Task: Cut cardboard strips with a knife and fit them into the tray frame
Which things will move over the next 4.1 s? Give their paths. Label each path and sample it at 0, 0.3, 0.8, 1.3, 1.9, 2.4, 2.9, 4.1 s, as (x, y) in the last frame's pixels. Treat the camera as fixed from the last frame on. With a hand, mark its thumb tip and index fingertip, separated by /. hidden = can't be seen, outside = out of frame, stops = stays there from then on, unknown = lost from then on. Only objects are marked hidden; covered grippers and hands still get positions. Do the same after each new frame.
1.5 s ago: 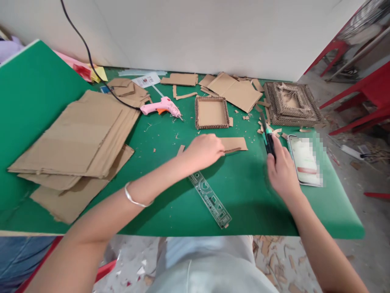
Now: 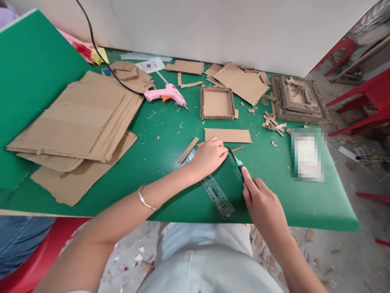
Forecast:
black and teal utility knife: (243, 171) (259, 182) (257, 170) (258, 169) (258, 169) (258, 169) (258, 169) (246, 173)
thin cardboard strip: (230, 151) (225, 153) (216, 156) (219, 106) (217, 114) (220, 116) (229, 114) (227, 154)
left hand: (227, 152)/(226, 158) (227, 156)/(224, 156) (213, 155)/(212, 158) (212, 102)/(213, 106) (207, 118)/(211, 116) (206, 117)/(210, 118) (230, 115)/(231, 118) (227, 155)/(223, 161)
right hand: (248, 189)/(243, 172) (264, 196)/(259, 176) (254, 162)/(252, 147) (229, 107)/(227, 110) (229, 113)/(228, 116) (232, 114)/(231, 117) (236, 112)/(233, 112) (257, 186)/(246, 166)

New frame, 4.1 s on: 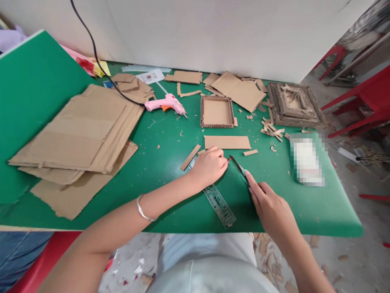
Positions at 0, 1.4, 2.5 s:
black and teal utility knife: (247, 179) (248, 182) (262, 178)
left hand: (227, 161)/(223, 167) (227, 161)/(224, 167) (227, 120)/(227, 123)
right hand: (258, 193)/(247, 172) (260, 196)/(245, 176) (265, 150)/(256, 141)

